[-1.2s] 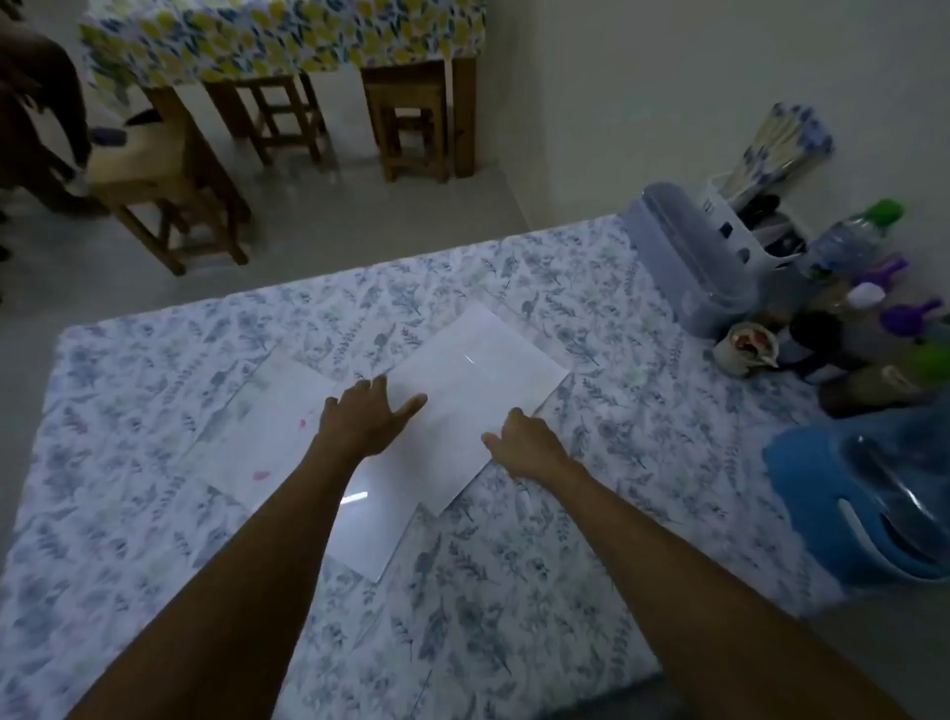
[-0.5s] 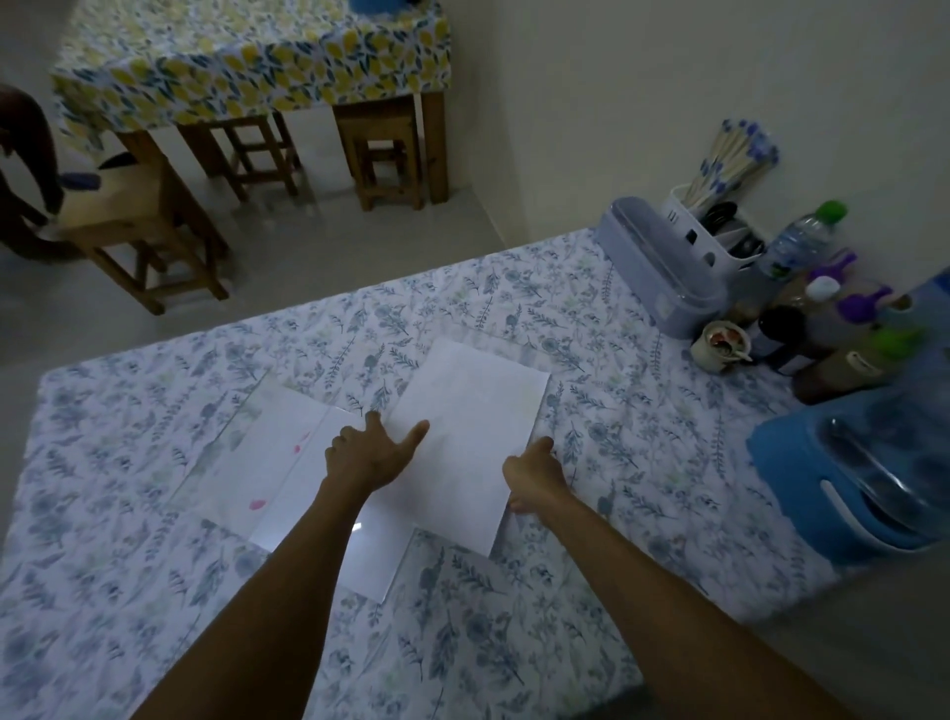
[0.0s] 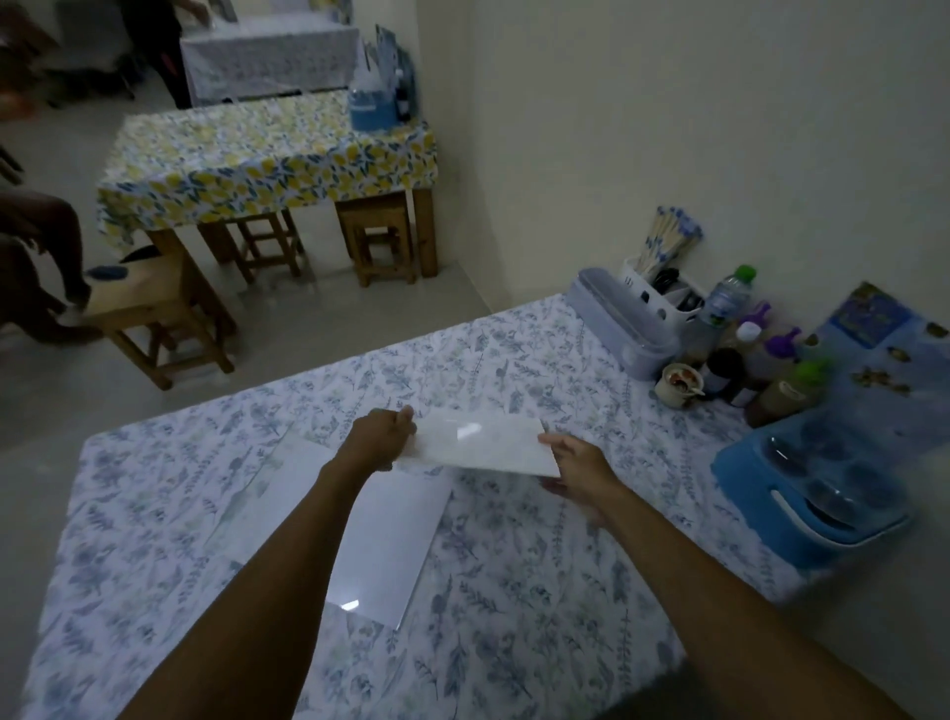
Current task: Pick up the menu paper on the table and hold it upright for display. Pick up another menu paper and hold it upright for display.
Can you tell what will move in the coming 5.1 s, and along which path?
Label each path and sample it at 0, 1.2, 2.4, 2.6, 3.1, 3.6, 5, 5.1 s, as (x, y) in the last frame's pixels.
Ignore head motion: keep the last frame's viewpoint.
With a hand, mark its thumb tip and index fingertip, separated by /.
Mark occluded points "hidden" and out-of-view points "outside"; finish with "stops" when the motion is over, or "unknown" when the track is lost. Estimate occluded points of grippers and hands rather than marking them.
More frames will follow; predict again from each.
Thai food menu in clear stand: (478, 444) (502, 357) (500, 299) stops
Chinese food menu in clear stand: (344, 531) (344, 531) (344, 531) (344, 531) (344, 531) (344, 531) (263, 479) (244, 470)
left hand: (408, 406)/(409, 431) (471, 393)/(451, 376) (471, 346)/(437, 326) (462, 358)/(432, 342) (377, 497)/(348, 491) (325, 577)/(295, 569) (181, 552)/(205, 542) (183, 545)/(192, 530)
right hand: (547, 452)/(537, 444) (547, 413)/(550, 417) (545, 350)/(564, 342) (542, 360)/(563, 351) (420, 483)/(442, 458) (359, 558)/(380, 523) (334, 428)/(320, 437) (322, 423)/(306, 431)

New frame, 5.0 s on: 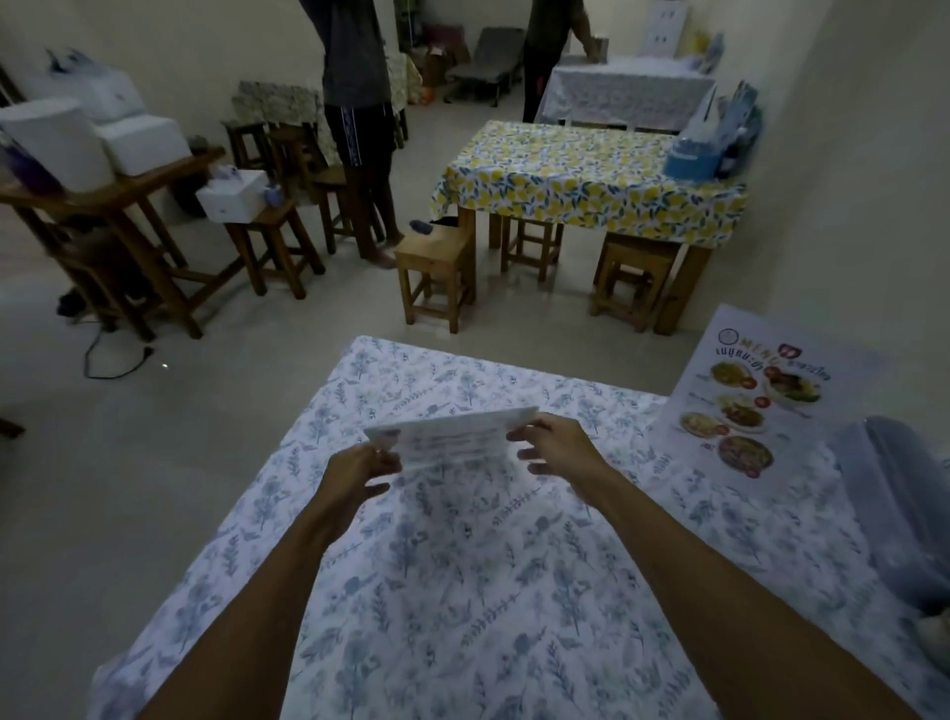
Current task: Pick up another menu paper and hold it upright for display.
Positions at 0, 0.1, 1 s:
Chinese food menu in clear stand: (451, 436) (442, 420) (439, 387)
left hand: (380, 454)/(395, 457) (382, 449)/(392, 442) (394, 438)/(396, 432)
right hand: (526, 432)/(510, 432) (517, 421)/(502, 420) (487, 418)/(490, 424)

